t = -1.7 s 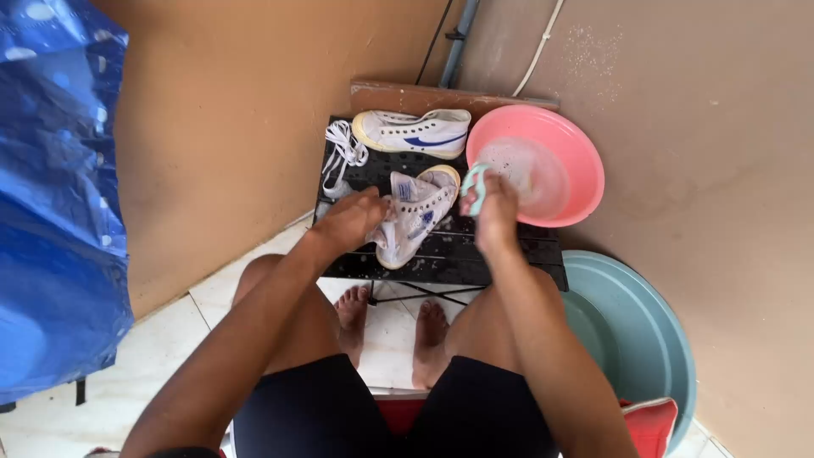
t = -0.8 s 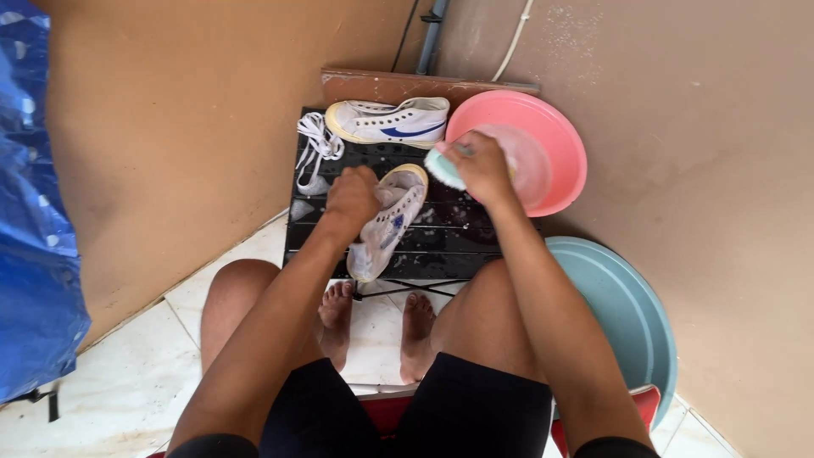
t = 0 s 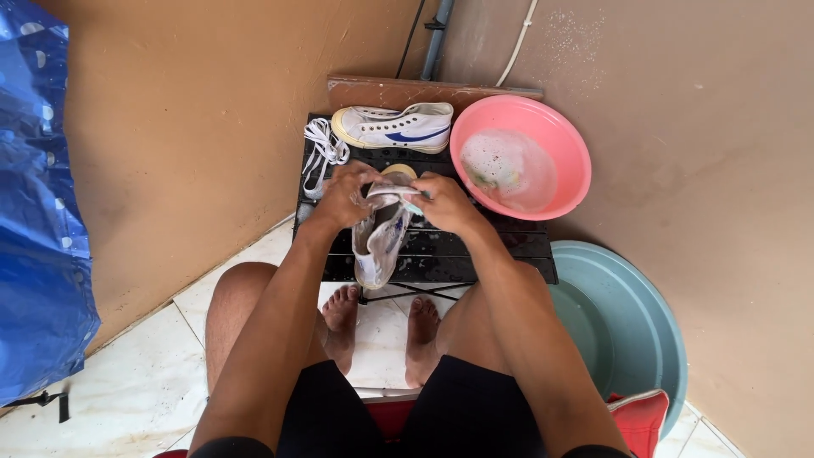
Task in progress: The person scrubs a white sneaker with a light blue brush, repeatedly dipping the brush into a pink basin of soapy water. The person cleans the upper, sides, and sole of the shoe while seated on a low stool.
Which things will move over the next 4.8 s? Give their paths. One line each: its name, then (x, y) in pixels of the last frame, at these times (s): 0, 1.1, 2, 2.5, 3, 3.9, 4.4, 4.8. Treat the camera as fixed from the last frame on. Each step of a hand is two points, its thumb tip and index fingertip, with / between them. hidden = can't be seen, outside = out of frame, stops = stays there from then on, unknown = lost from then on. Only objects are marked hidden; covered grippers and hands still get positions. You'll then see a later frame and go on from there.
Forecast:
white high-top sneaker with blue swoosh: (383, 226) (379, 248) (378, 247) (382, 259) (390, 254) (393, 256) (392, 255) (401, 245)
light blue scrub brush: (412, 205) (387, 199) (387, 199) (392, 203) (409, 182) (414, 177) (391, 199) (413, 178)
left hand: (384, 205)/(386, 182) (379, 181)/(389, 179) (382, 169)/(393, 176) (383, 176)/(398, 187) (391, 175)/(405, 185) (397, 176)/(412, 188) (386, 175)/(399, 183) (390, 173)/(403, 184)
right hand: (407, 195)/(404, 189) (382, 205)/(390, 210) (386, 193)/(383, 206) (402, 187)/(399, 200) (425, 166)/(415, 173) (435, 158)/(422, 164) (406, 176)/(395, 188) (422, 161)/(412, 172)

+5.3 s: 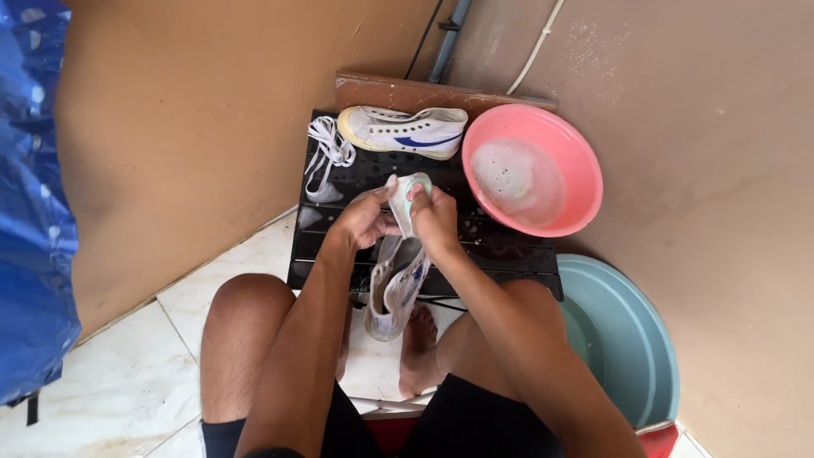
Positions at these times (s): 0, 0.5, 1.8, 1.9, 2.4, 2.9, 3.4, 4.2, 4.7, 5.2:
light blue scrub brush: (416, 193) (414, 203) (425, 184) (419, 195) (420, 179) (409, 195) (439, 169) (404, 216) (412, 220) (408, 227)
left hand: (400, 180)/(409, 187) (375, 161)/(416, 177) (401, 178)/(411, 184) (402, 177)/(412, 182) (391, 182)/(401, 186) (391, 191)/(402, 191) (403, 186)/(412, 186) (377, 186)/(385, 188) (384, 192)/(382, 193) (389, 186)/(393, 187)
right hand: (418, 186)/(408, 202) (428, 186)/(417, 197) (441, 164)/(429, 173) (431, 182)/(422, 188) (427, 165)/(417, 178) (385, 197)/(393, 198) (428, 161)/(440, 184) (386, 225)/(396, 226) (392, 228)/(406, 232) (393, 235)/(414, 234)

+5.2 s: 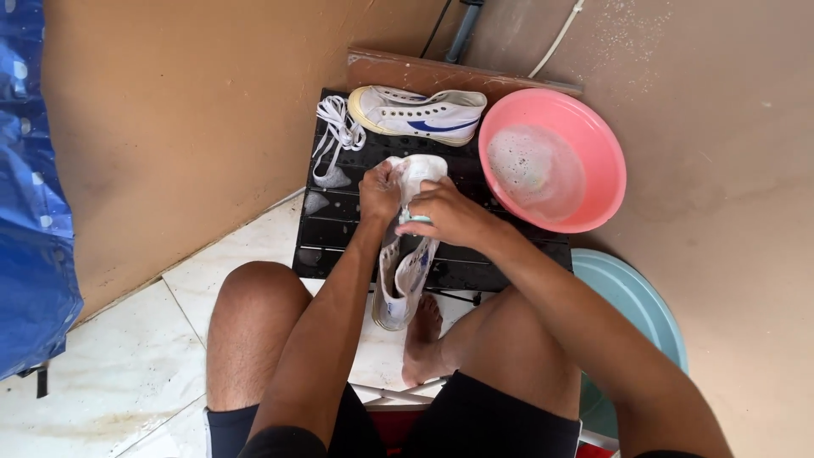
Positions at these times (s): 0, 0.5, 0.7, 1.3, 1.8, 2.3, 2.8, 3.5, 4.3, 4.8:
white high-top sneaker with blue swoosh: (406, 248) (406, 244) (403, 242) (400, 241) (408, 239) (405, 244) (400, 249) (384, 247) stops
light blue scrub brush: (416, 218) (417, 205) (424, 203) (410, 205) (425, 181) (416, 196) (424, 205) (418, 221) (425, 217) (412, 229)
left hand: (397, 172)/(401, 173) (401, 181)/(408, 180) (398, 184)/(409, 185) (388, 190)/(397, 185) (392, 178)/(395, 181) (390, 182)/(358, 153) (385, 265)/(393, 256) (379, 254)/(381, 231) (410, 196)/(414, 195) (401, 191)/(409, 183)
right hand: (399, 226)/(422, 225) (413, 223)/(422, 215) (423, 215)/(428, 211) (406, 214)/(410, 215) (416, 185)/(423, 187) (407, 200)/(419, 200) (415, 211)/(425, 217) (405, 227)/(410, 231) (417, 224)/(425, 225) (397, 241)/(400, 243)

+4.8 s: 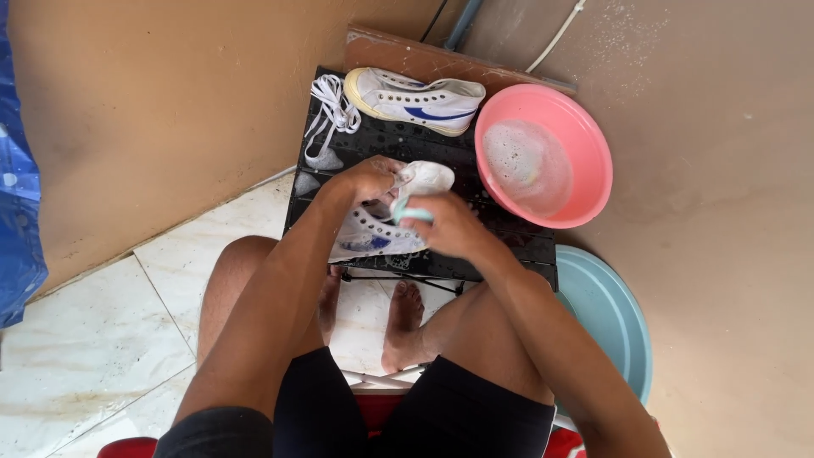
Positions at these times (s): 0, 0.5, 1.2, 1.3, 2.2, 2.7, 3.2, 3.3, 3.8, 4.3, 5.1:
white high-top sneaker with blue swoosh: (379, 228) (386, 227) (407, 222) (406, 221) (407, 229) (405, 228) (406, 231) (398, 233) (403, 229) (401, 230) (408, 226)
light blue scrub brush: (412, 214) (411, 202) (531, 159) (526, 172) (429, 184) (444, 173) (440, 190) (417, 205) (446, 182) (450, 173) (446, 146)
left hand: (399, 177)/(407, 170) (399, 182)/(411, 175) (401, 161)/(406, 156) (401, 160)/(407, 155) (413, 163)/(418, 158) (409, 160)/(414, 159) (407, 160)/(415, 161) (401, 165)/(407, 166) (403, 162)/(409, 165) (408, 166)/(412, 164) (398, 163)/(406, 159)
right hand: (397, 225)/(399, 227) (401, 204)/(405, 204) (526, 149)/(532, 154) (521, 167)/(529, 168) (422, 180)/(419, 184) (437, 172)/(443, 183) (428, 190)/(444, 208) (407, 213)/(419, 225) (433, 203)/(446, 210) (433, 181)/(442, 186) (437, 144)/(441, 153)

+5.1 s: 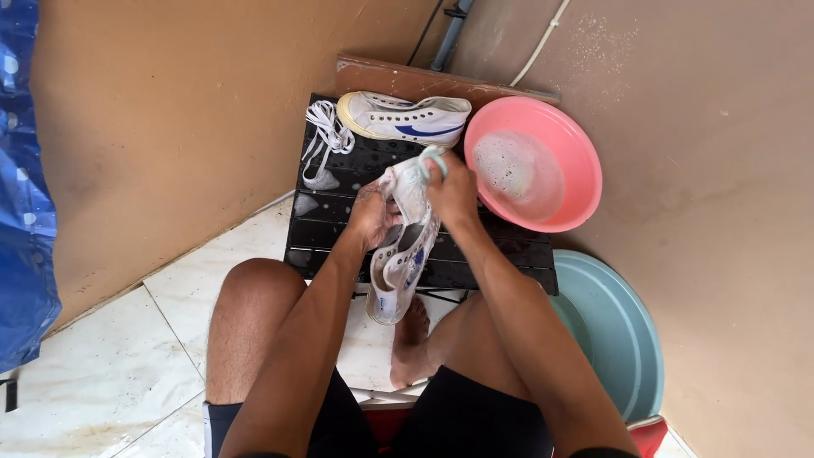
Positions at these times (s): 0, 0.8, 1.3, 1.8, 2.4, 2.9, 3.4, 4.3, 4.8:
light blue scrub brush: (432, 164) (425, 199) (431, 199) (430, 199) (423, 217) (427, 181) (427, 184) (394, 205) (396, 189)
left hand: (390, 183)/(398, 179) (397, 179)/(397, 180) (408, 171)/(417, 181) (402, 169)/(412, 177) (397, 171)/(404, 179) (397, 172)/(405, 180) (390, 206)/(392, 193) (370, 184)/(373, 176) (385, 188)/(394, 182)
right hand: (424, 163)/(429, 171) (439, 178)/(431, 197) (440, 185)/(430, 199) (446, 181)/(434, 194) (432, 189)/(423, 205) (444, 164)/(427, 176) (442, 170)/(428, 185) (395, 197)/(389, 214) (408, 177)/(395, 194)

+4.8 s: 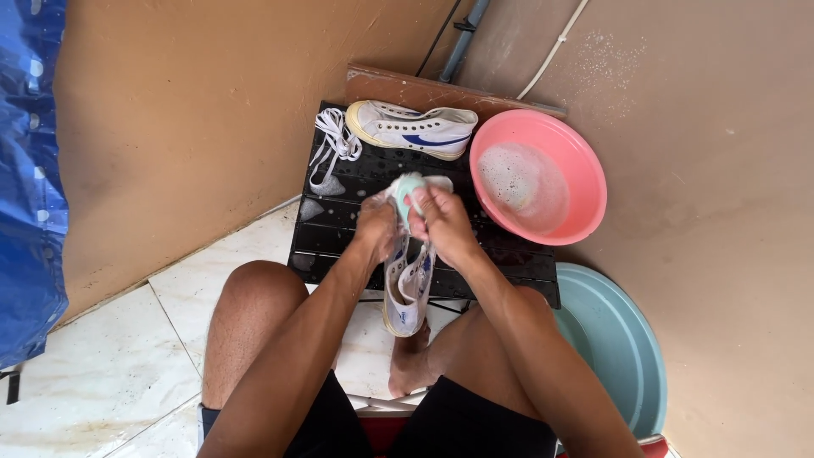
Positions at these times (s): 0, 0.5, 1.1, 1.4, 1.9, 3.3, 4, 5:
light blue scrub brush: (407, 196) (401, 200) (450, 185) (428, 189) (443, 185) (462, 174) (424, 196) (462, 169)
left hand: (394, 195)/(404, 190) (382, 181)/(389, 178) (409, 200)/(411, 195) (409, 202)/(415, 200) (414, 207)/(419, 200) (414, 204)/(434, 193) (416, 210)/(425, 193) (406, 192)/(415, 186)
right hand: (419, 185)/(406, 201) (409, 194)/(400, 214) (435, 184)/(451, 201) (413, 197)/(428, 201) (428, 190)/(440, 192) (450, 174)/(460, 181) (403, 204)/(423, 208) (458, 163)/(458, 170)

